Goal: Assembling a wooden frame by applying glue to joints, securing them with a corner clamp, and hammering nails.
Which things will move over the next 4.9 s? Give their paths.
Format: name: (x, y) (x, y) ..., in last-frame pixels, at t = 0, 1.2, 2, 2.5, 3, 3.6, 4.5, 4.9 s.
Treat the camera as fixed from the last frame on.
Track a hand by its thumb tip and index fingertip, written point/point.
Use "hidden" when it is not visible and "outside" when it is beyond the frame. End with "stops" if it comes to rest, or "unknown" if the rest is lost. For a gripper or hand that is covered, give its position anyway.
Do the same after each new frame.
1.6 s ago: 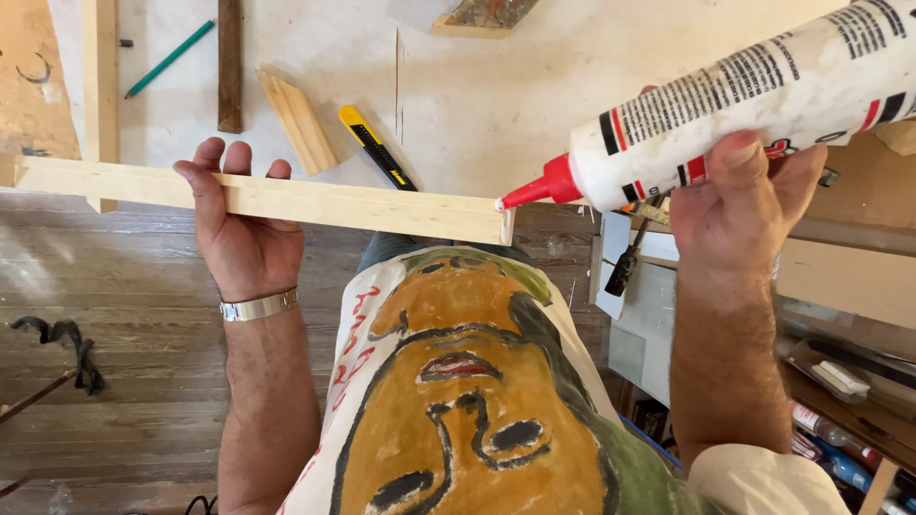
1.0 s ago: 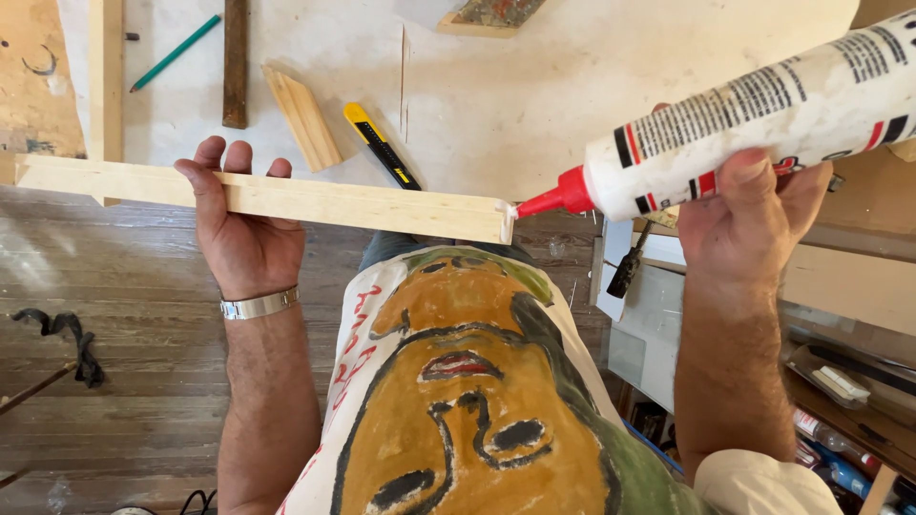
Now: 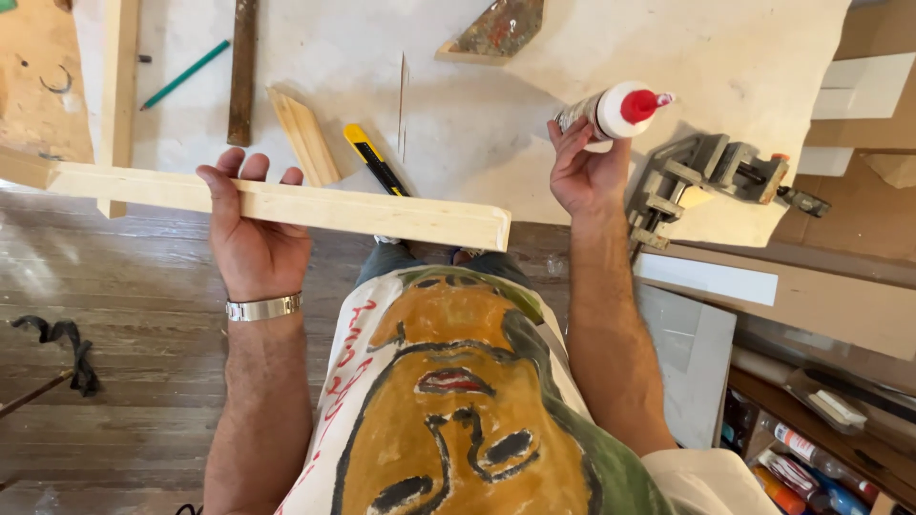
L-shaped pale wooden frame piece: (272, 202) hidden (300, 319) (218, 187) (272, 198) (280, 215) (290, 208) (289, 208)
white glue bottle with red nozzle: (601, 114) (590, 153) (590, 153) (590, 153) (590, 153) (596, 129) (798, 135) (792, 121)
right hand: (623, 118)/(553, 128) (546, 158)/(441, 128) (392, 161)/(369, 154) (377, 153)/(379, 104) (380, 204)/(381, 151) (634, 153)/(549, 111) (743, 204)/(866, 87) (735, 170)/outside

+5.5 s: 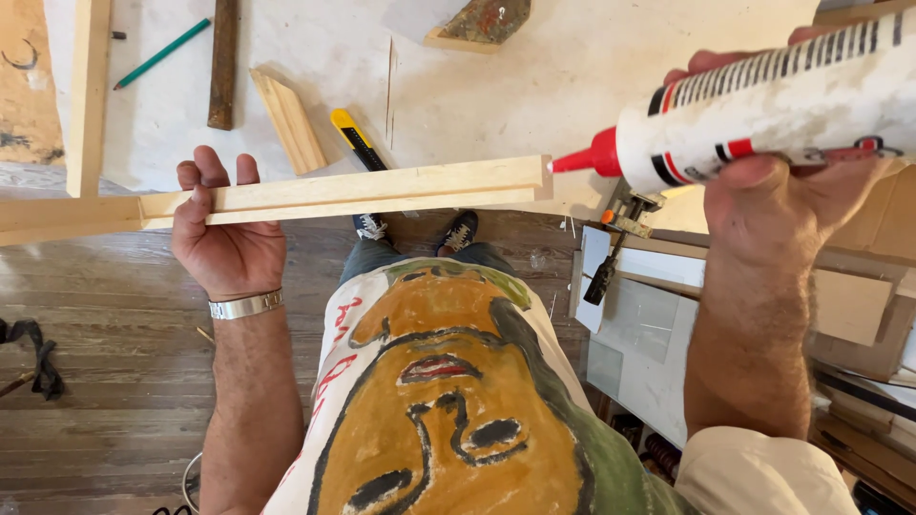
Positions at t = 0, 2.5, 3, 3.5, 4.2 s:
L-shaped pale wooden frame piece: (272, 199) (273, 205) (302, 206) (297, 209) (294, 210)
white glue bottle with red nozzle: (766, 109) (838, 234) (845, 152) (824, 128) (807, 172)
left hand: (206, 195)/(186, 169) (215, 191)/(204, 177) (228, 192)/(218, 174) (221, 197)/(210, 181) (218, 198)/(202, 178)
right hand: (751, 159)/(867, 62) (877, 309)/(797, 238) (817, 188)/(875, 89) (815, 195)/(881, 59) (771, 235)/(885, 129)

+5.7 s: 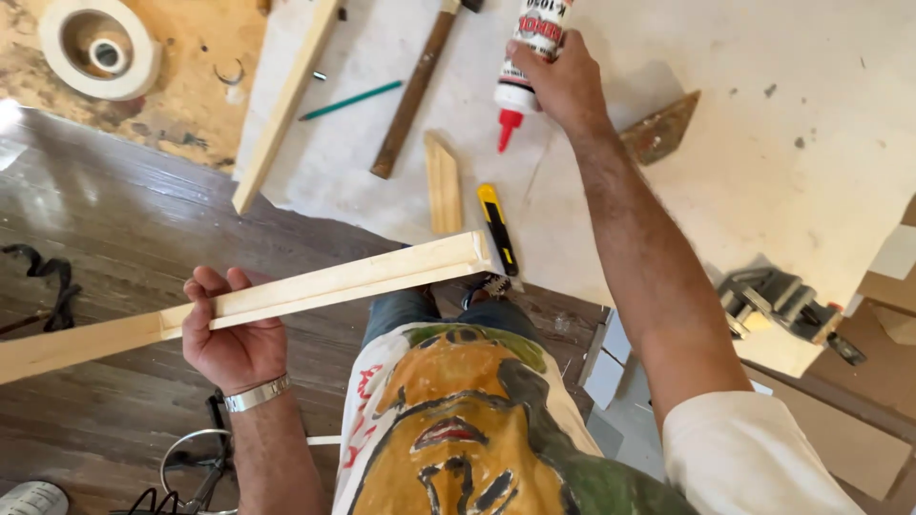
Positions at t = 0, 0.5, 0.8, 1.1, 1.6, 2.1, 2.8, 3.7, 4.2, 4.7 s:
L-shaped pale wooden frame piece: (265, 302) (247, 227) (289, 196) (283, 188) (239, 97) (224, 74) (200, 100) (82, 185) (116, 141) (171, 5)
white glue bottle with red nozzle: (534, 43) (545, 55) (545, 55) (545, 55) (545, 55) (545, 55) (539, 33) outside stops
small red glue cap: hidden hidden (753, 261) (604, 212) (509, 180) (519, 164) (503, 121) (189, 98) (200, 101) (200, 101)
left hand: (203, 300)/(190, 287) (173, 216)/(161, 196) (210, 185)/(202, 162) (202, 167)/(193, 145) (117, 38)/(106, 11) (111, 9)/outside (98, 51)/(85, 24) (8, 175)/outside (46, 124)/(31, 97) (250, 24)/(260, 2)
right hand: (513, 47)/(541, 53) (565, 183)/(539, 260) (801, 244)/(749, 258) (577, 184)/(584, 177) (522, 176)/(514, 176) (528, 159)/(519, 165) outside/(562, 15) outside (260, 156)/(252, 48) (331, 139)/(360, 68)

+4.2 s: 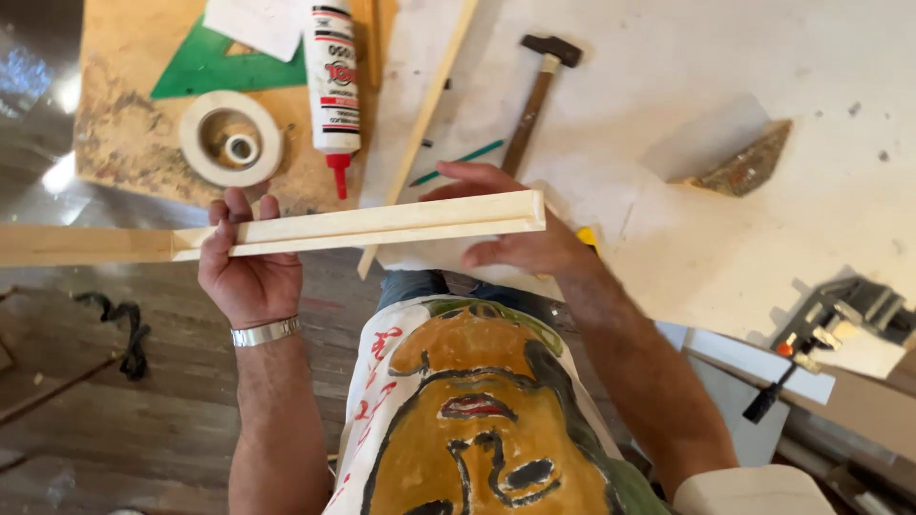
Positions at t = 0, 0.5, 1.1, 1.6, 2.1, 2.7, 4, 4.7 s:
L-shaped pale wooden frame piece: (279, 235) (414, 158) (507, 119) (531, 134) (525, 137) (517, 139) (514, 140) (370, 192)
left hand: (225, 229)/(215, 209) (453, 150)/(456, 127) (556, 137)/(554, 121) (574, 142)/(570, 130) (568, 144)/(564, 134) (562, 146)/(559, 138) (557, 144)/(553, 137) (483, 89)/(458, 124)
right hand: (459, 262)/(440, 163) (549, 256)/(566, 189) (674, 321)/(704, 298) (685, 316)/(735, 302) (687, 346)/(718, 334) (665, 319)/(702, 306) (673, 356)/(679, 355) outside

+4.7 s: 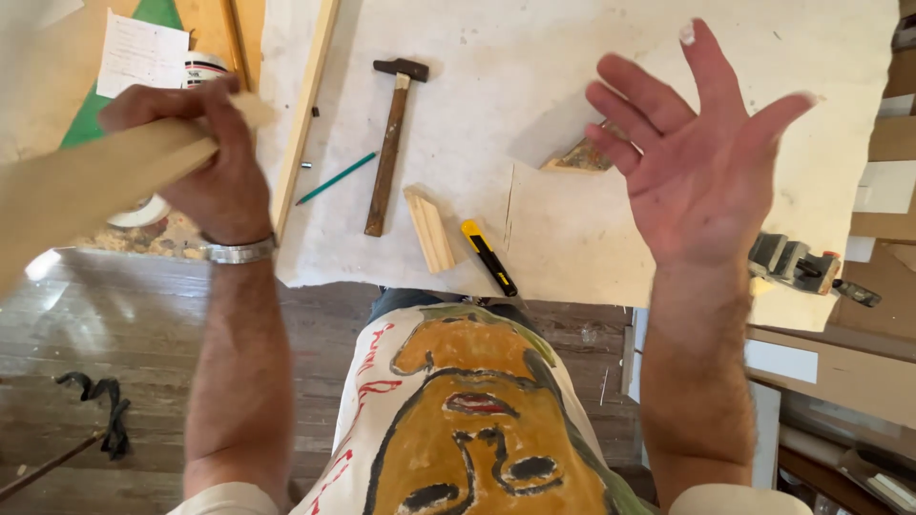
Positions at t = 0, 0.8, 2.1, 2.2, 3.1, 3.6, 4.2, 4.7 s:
L-shaped pale wooden frame piece: (107, 175) (478, 163) (269, 172) (264, 171) (269, 176) (272, 178) (269, 185) (270, 187)
left hand: (216, 86)/(185, 113) (255, 136)/(242, 69) (390, 181)/(396, 177) (389, 180)/(395, 178) (391, 185)/(401, 183) (399, 189)/(404, 188) stops
right hand: (797, 116)/(687, 34) (616, 95)/(646, 49) (504, 306)/(501, 243) (492, 323)/(480, 272) (503, 354)/(482, 301) (526, 314)/(518, 241) (518, 296)/(511, 223) (509, 300)/(498, 231)

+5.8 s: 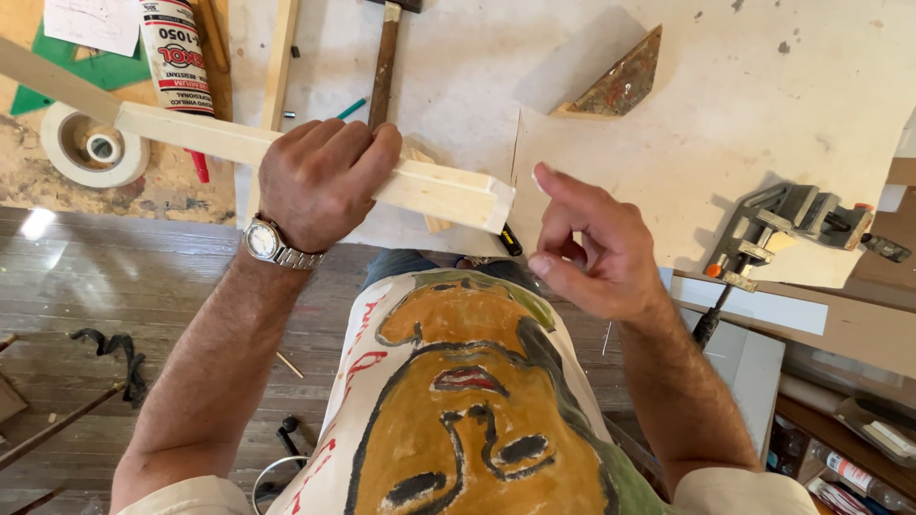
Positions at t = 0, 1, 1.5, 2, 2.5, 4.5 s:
L-shaped pale wooden frame piece: (240, 143) (262, 188) (309, 185) (399, 205) (463, 184) (597, 257)
left hand: (368, 144)/(393, 137) (347, 178)/(378, 158) (398, 157)/(424, 156) (456, 206)/(490, 189) (534, 179)/(535, 187) (675, 265)/(678, 266)
right hand: (534, 260)/(535, 177) (618, 116)/(641, 76) (613, 115)/(645, 100) (594, 253)/(607, 279) (707, 317)/(699, 318) unknown

